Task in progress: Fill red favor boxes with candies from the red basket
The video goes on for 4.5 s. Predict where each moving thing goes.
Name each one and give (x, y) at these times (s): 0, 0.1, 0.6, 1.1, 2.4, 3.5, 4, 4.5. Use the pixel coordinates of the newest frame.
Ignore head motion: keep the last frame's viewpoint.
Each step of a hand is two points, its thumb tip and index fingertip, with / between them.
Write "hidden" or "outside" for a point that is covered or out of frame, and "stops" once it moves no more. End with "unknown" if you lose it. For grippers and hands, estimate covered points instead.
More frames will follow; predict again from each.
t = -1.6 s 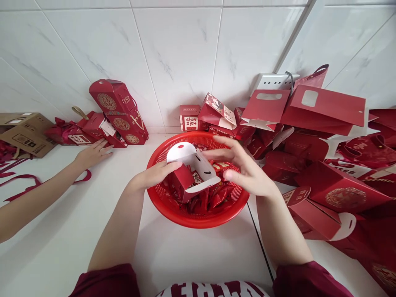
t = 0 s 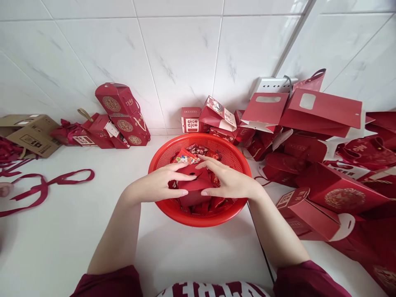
red hexagonal favor box with cord handle: (195, 186) (194, 185) (199, 168) (124, 130) (132, 144) (132, 145) (129, 147) (129, 147)
left hand: (187, 192)/(196, 178) (186, 192)/(196, 178) (204, 185)/(201, 151) (139, 147)/(114, 118) (138, 147)/(128, 141) (143, 157)/(127, 140) (141, 167)/(127, 155) (139, 170)/(131, 162)
right hand: (203, 194)/(195, 171) (203, 196)/(194, 164) (196, 180)/(201, 150) (226, 175)/(226, 144) (232, 167)/(231, 139) (247, 156)/(243, 145) (262, 158)/(253, 151) (263, 160)/(255, 154)

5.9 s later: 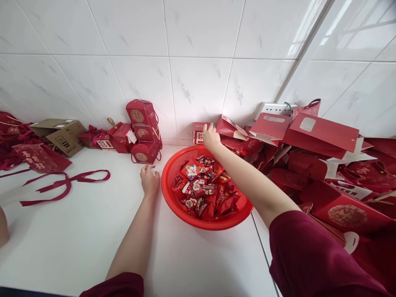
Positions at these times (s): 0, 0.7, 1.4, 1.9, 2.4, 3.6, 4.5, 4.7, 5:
red square favor box with white double-happiness label: (200, 134) (196, 131) (216, 179) (204, 173) (195, 165) (201, 161) (208, 163) (212, 163) (216, 168)
red favor box with oval handle cutout: (270, 128) (270, 128) (270, 128) (270, 128) (263, 151) (268, 185) (263, 164) stops
left hand: (157, 171)/(156, 167) (162, 169)/(160, 170) (192, 167)/(192, 152) (204, 185)/(203, 153) (192, 177)/(194, 157) (200, 182)/(194, 157) (203, 179)/(205, 162) (206, 181)/(204, 160) (193, 161)/(187, 170)
right hand: (205, 137)/(207, 125) (209, 127)/(207, 126) (231, 171)/(224, 170) (216, 178)/(210, 175) (264, 171)/(260, 148) (278, 167)/(277, 171) (230, 162)/(231, 158) (231, 161)/(234, 169) (238, 158)/(242, 166)

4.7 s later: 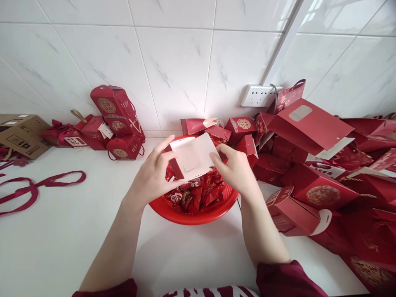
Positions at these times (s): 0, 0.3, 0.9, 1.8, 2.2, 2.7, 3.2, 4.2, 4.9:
red square favor box with white double-happiness label: (191, 158) (195, 164) (184, 156) (188, 168) (190, 169) (183, 169) (189, 177) (178, 178) (182, 182)
left hand: (185, 178)/(180, 156) (168, 158)/(163, 169) (165, 155)/(163, 152) (173, 159)/(157, 152) (183, 166)/(164, 176) (165, 167)/(158, 173) (172, 174)/(164, 177) (163, 159)/(166, 161) (170, 162)/(170, 164)
right hand: (211, 155)/(215, 162) (217, 151)/(222, 159) (211, 153)/(212, 136) (203, 162)/(213, 177) (204, 161)/(215, 178) (192, 172)/(215, 187) (198, 163)/(186, 152) (180, 197)/(184, 196) (182, 198)/(191, 203)

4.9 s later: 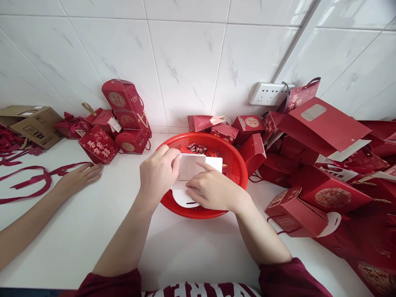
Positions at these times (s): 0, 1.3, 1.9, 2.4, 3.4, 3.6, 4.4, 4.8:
red square favor box with white double-happiness label: (189, 176) (166, 142) (170, 144) (174, 145) (178, 147) (177, 146) (160, 137) (162, 140)
left hand: (178, 156)/(177, 158) (171, 156)/(155, 122) (175, 158)/(162, 131) (177, 162)/(169, 136) (180, 163)/(174, 137) (179, 162)/(173, 136) (167, 151)/(155, 129) (168, 150)/(154, 130)
right hand: (189, 191)/(197, 197) (211, 186)/(205, 193) (202, 187)/(193, 183) (205, 184)/(208, 193) (221, 187)/(213, 188) (220, 170)/(216, 173) (224, 162)/(222, 162) (219, 163)/(216, 168)

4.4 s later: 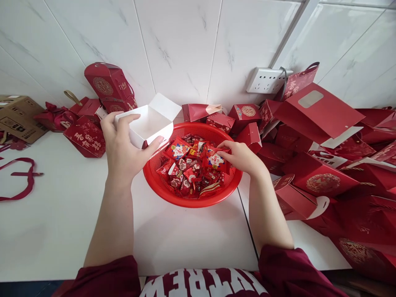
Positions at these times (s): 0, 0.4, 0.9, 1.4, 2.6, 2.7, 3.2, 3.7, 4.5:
red square favor box with white double-happiness label: (150, 126) (152, 129) (155, 130) (157, 129) (163, 133) (164, 134) (185, 145) (202, 172) (201, 176)
red candy packet with white dots: hidden hidden hidden hidden (195, 187) (195, 186) (206, 168) (202, 175) (198, 184)
red snack packet with blue and white picture: (215, 161) (211, 168) (198, 156) (183, 156) stops
left hand: (159, 141)/(144, 117) (159, 140)/(144, 118) (162, 142)/(147, 120) (164, 144)/(149, 120) (168, 147)/(156, 123) (168, 147)/(156, 124) (184, 162)/(182, 135) (206, 192)/(214, 150) (195, 196)/(207, 154)
right hand: (218, 152)/(217, 152) (214, 153)/(211, 159) (213, 150)/(208, 153) (216, 162)/(217, 169) (204, 196)/(188, 181) (203, 192)/(188, 178) (217, 168)/(215, 162) (206, 178)/(199, 174) (200, 185)/(199, 189)

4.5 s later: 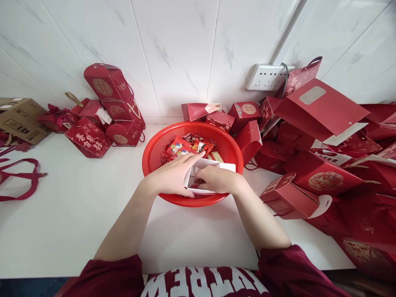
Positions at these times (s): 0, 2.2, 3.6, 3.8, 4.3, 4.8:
red square favor box with white double-happiness label: (201, 176) (166, 141) (192, 168) (194, 182) (189, 175) (186, 178)
red candy packet with white dots: (198, 183) hidden (186, 175) (186, 184) (183, 180) hidden
small dark red wrapped candy: hidden hidden (216, 152) (199, 166) (192, 164) (187, 175)
left hand: (195, 195)/(206, 153) (170, 162)/(157, 126) (187, 188)/(192, 137) (188, 194)/(200, 146) (185, 191)/(194, 144) (181, 193)/(195, 149)

